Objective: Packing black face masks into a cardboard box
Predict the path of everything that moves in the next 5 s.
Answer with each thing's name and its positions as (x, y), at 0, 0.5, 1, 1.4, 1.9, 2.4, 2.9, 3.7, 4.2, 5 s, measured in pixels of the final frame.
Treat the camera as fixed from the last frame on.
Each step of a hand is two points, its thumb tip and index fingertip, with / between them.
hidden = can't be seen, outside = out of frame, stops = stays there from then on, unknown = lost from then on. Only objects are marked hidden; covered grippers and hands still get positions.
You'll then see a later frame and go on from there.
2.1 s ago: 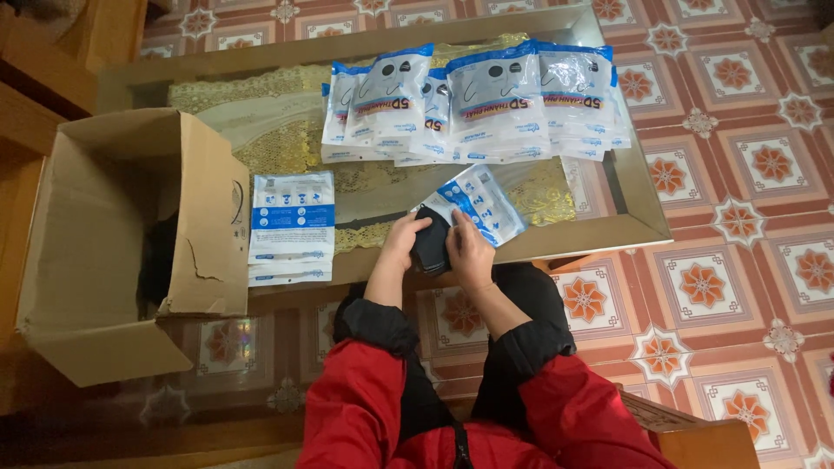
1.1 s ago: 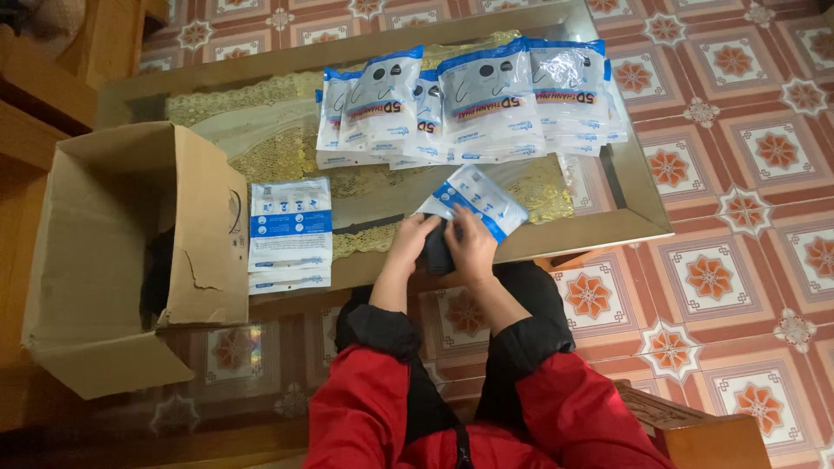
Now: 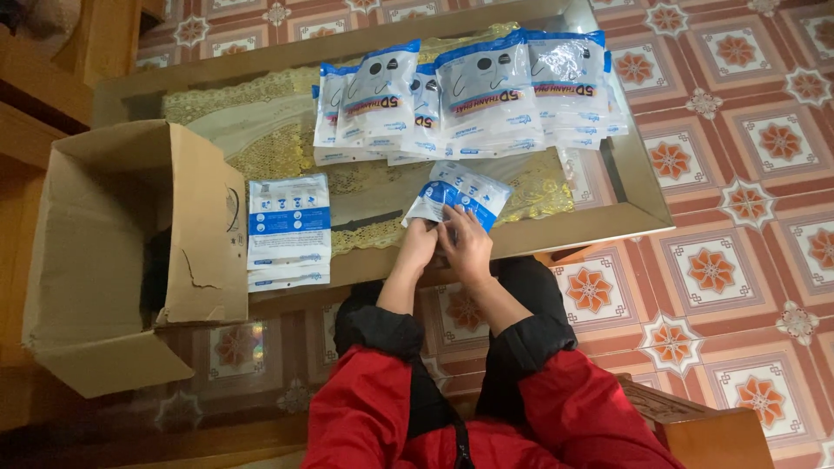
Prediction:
white and blue mask pouch: (456, 205) (452, 208) (428, 202) (422, 215) (419, 230) (470, 114) (460, 93) (450, 99) stops
thick bundle of black masks: hidden hidden hidden hidden hidden hidden hidden (155, 268) (186, 261) (218, 254)
left hand: (447, 223)/(446, 226) (408, 200)/(401, 211) (370, 192)/(373, 194) (387, 194)/(387, 214) (373, 195)/(379, 217) (342, 195)/(360, 196) (351, 194)/(367, 195) (333, 203)/(346, 198) (69, 225)/(74, 216) (201, 237)/(195, 223)
right hand: (439, 223)/(442, 225) (431, 230)/(436, 233) (452, 228)/(441, 207) (462, 219)/(456, 221) (435, 230)/(441, 235) (488, 146)/(496, 156) (462, 120)/(466, 134) (373, 221)/(379, 219) (369, 223)/(372, 225) (364, 226)/(367, 226)

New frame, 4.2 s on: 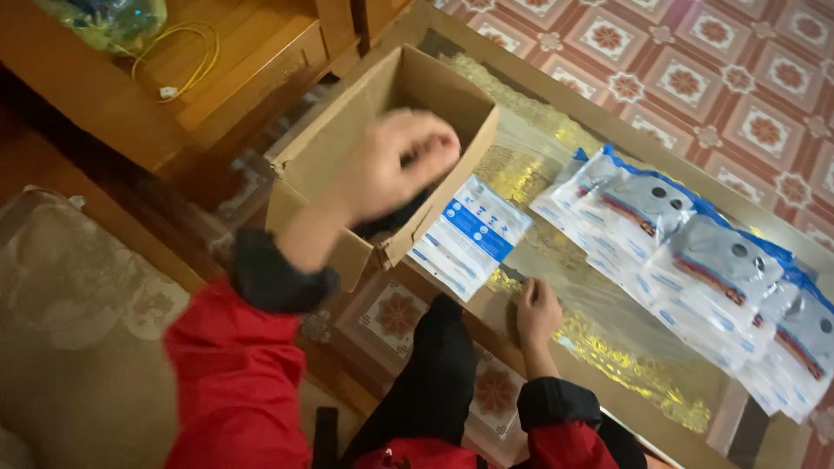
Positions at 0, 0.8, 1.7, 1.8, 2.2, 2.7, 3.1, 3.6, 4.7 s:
thick bundle of black masks: (394, 189) (395, 191) (399, 184) (400, 178) (402, 115) (526, 219) (613, 335) (582, 351) (605, 349)
left hand: (455, 156)/(458, 150) (402, 172)/(403, 156) (420, 180)/(408, 169) (416, 169)/(407, 160) (411, 113)/(383, 98) (525, 222)/(508, 177) (615, 359)/(575, 289) (584, 373)/(585, 335) (595, 339)/(575, 296)
right hand: (528, 281)/(526, 282) (523, 280)/(523, 280) (519, 279)/(519, 279) (518, 280)/(518, 280) (520, 277)/(516, 285) (547, 302)/(565, 265) (588, 347)/(614, 325) (571, 363)/(586, 363) (637, 353)/(604, 341)

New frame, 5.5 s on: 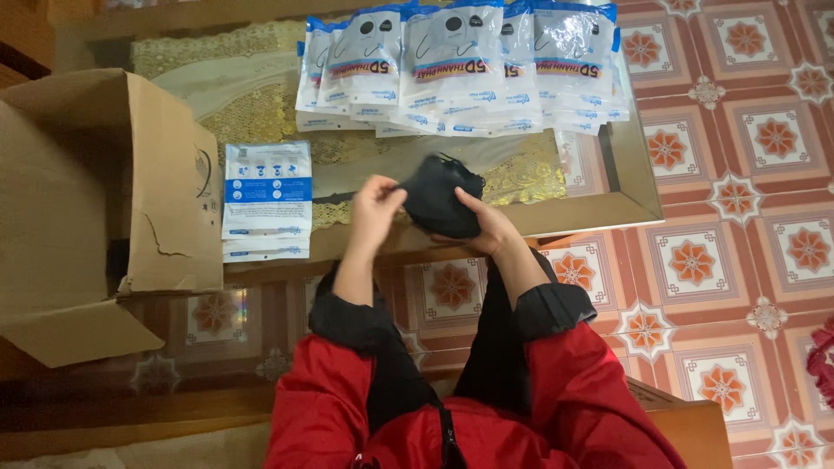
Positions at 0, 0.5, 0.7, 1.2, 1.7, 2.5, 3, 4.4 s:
thick bundle of black masks: (447, 199) (464, 195) (454, 199) (444, 203) (443, 203) (444, 200) (445, 201) (470, 188)
black face mask: (431, 190) (390, 198) (390, 198) (383, 181) (383, 181) (383, 181) (383, 181) hidden
black face mask: hidden hidden hidden hidden hidden hidden (435, 199) (387, 195)
left hand: (405, 196)/(398, 189) (367, 207)/(362, 196) (365, 205)/(351, 195) (413, 201)/(402, 187) (415, 207)/(402, 192) (412, 204)/(401, 193) (417, 208)/(400, 191) (364, 200)/(360, 189)
right hand: (451, 184)/(439, 197) (480, 182)/(469, 187) (469, 186)/(456, 190) (446, 192)/(438, 196) (442, 191)/(439, 193) (445, 193)/(443, 191) (443, 191)/(441, 189) (480, 179)/(473, 183)

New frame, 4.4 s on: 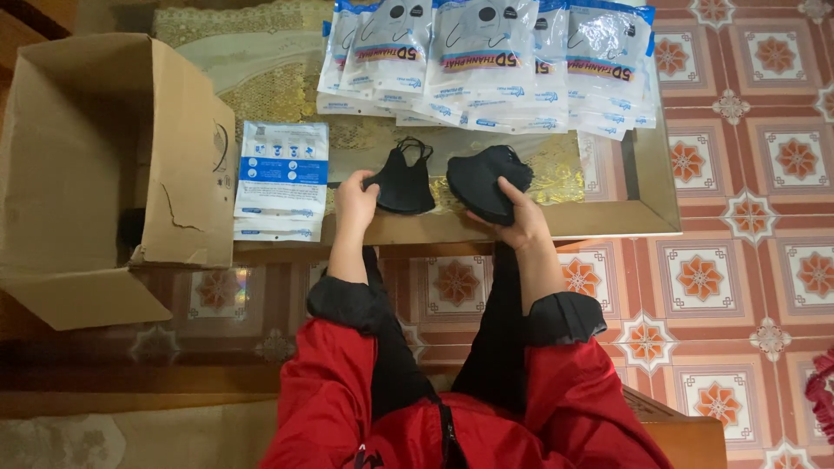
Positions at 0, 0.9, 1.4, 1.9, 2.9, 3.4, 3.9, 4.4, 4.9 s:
thick bundle of black masks: (489, 184) (462, 192) (462, 192) (461, 193) (482, 178) (462, 185) (459, 189) (463, 189) (490, 175)
black face mask: (403, 184) (398, 168) (398, 168) (398, 168) hidden hidden hidden hidden hidden
black face mask: hidden hidden hidden (453, 191) (400, 182) (397, 185) (398, 162) (398, 162) hidden
black face mask: hidden hidden hidden hidden hidden hidden hidden (434, 188) (397, 182)
left hand: (379, 187)/(376, 175) (429, 189)/(420, 175) (431, 196)/(419, 176) (433, 201)/(421, 183) (375, 188)/(372, 178) (374, 188)/(364, 175) (413, 185)/(404, 171) (408, 184)/(406, 178) (373, 184)/(372, 175)
right hand: (500, 175)/(492, 178) (465, 184)/(462, 181) (463, 185)/(462, 182) (464, 185)/(467, 180) (498, 176)/(496, 182) (474, 185)/(475, 181) (462, 190)/(467, 181) (463, 193)/(471, 181) (496, 178)/(504, 174)

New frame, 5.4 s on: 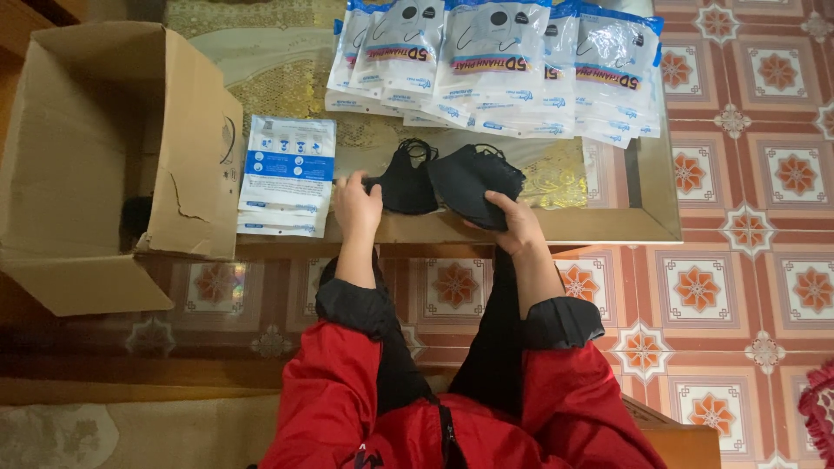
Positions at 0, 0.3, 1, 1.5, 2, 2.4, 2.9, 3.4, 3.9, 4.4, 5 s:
thick bundle of black masks: (474, 185) (463, 192) (471, 194) (492, 186) (480, 188) (462, 191) (459, 198) (462, 202) (461, 204) (470, 204) (458, 200)
black face mask: hidden hidden (439, 190) (409, 183) stops
left hand: (376, 186)/(365, 177) (402, 175)/(399, 172) (409, 185)/(408, 176) (382, 184)/(381, 179) (379, 185)/(374, 176) (395, 184)/(379, 173) (410, 207)/(387, 178) (420, 224)/(395, 173) (421, 223)/(400, 174) (419, 189)/(410, 173) (432, 201)/(424, 184)
right hand: (481, 186)/(487, 181) (466, 194)/(473, 185) (467, 196)/(474, 187) (497, 184)/(503, 177) (483, 186)/(488, 178) (459, 191)/(466, 179) (465, 197)/(470, 187) (463, 201)/(468, 188) (466, 201)/(471, 191) (486, 198)/(478, 198) (471, 197)/(469, 193)

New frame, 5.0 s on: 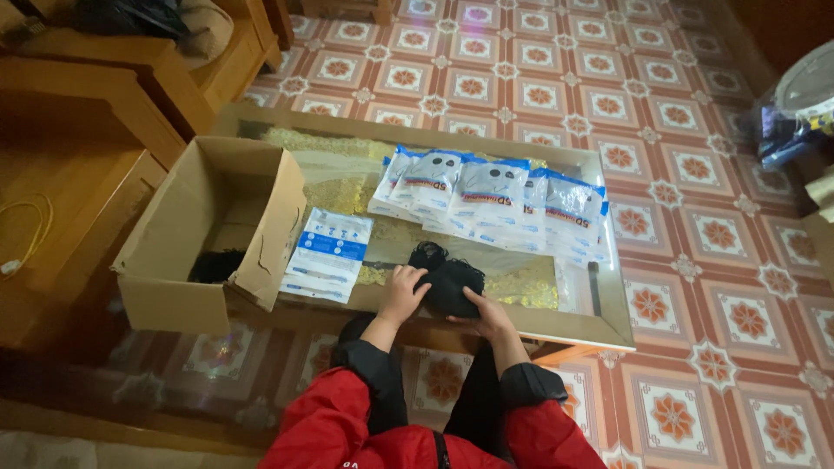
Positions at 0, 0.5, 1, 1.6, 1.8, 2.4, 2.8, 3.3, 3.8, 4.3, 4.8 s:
thick bundle of black masks: (452, 288) (455, 290) (478, 289) (462, 287) (458, 287) (452, 288) (452, 290) (454, 287) (452, 288) (460, 287) (477, 282)
black face mask: hidden (445, 280) (417, 274) (419, 261) (419, 261) (419, 261) (419, 261) (419, 261) (419, 261) hidden hidden
black face mask: hidden hidden hidden hidden hidden hidden hidden hidden (445, 287) (436, 280) (420, 278)
left hand: (432, 284)/(428, 271) (421, 285)/(422, 280) (398, 277)/(397, 272) (387, 274)/(388, 271) (400, 271)/(402, 268) (432, 285)/(425, 267) (429, 286)/(426, 277) (426, 287)/(426, 275) (426, 285)/(423, 282) (416, 273)/(414, 271) (398, 275)/(393, 274)
right hand: (463, 285)/(461, 285) (469, 291)/(467, 288) (488, 288)/(487, 291) (475, 287)/(474, 285) (470, 288)/(469, 287) (460, 288)/(463, 284) (461, 289)/(463, 287) (465, 287)/(464, 284) (465, 284)/(462, 283) (468, 287)/(471, 284) (489, 286)/(494, 285)

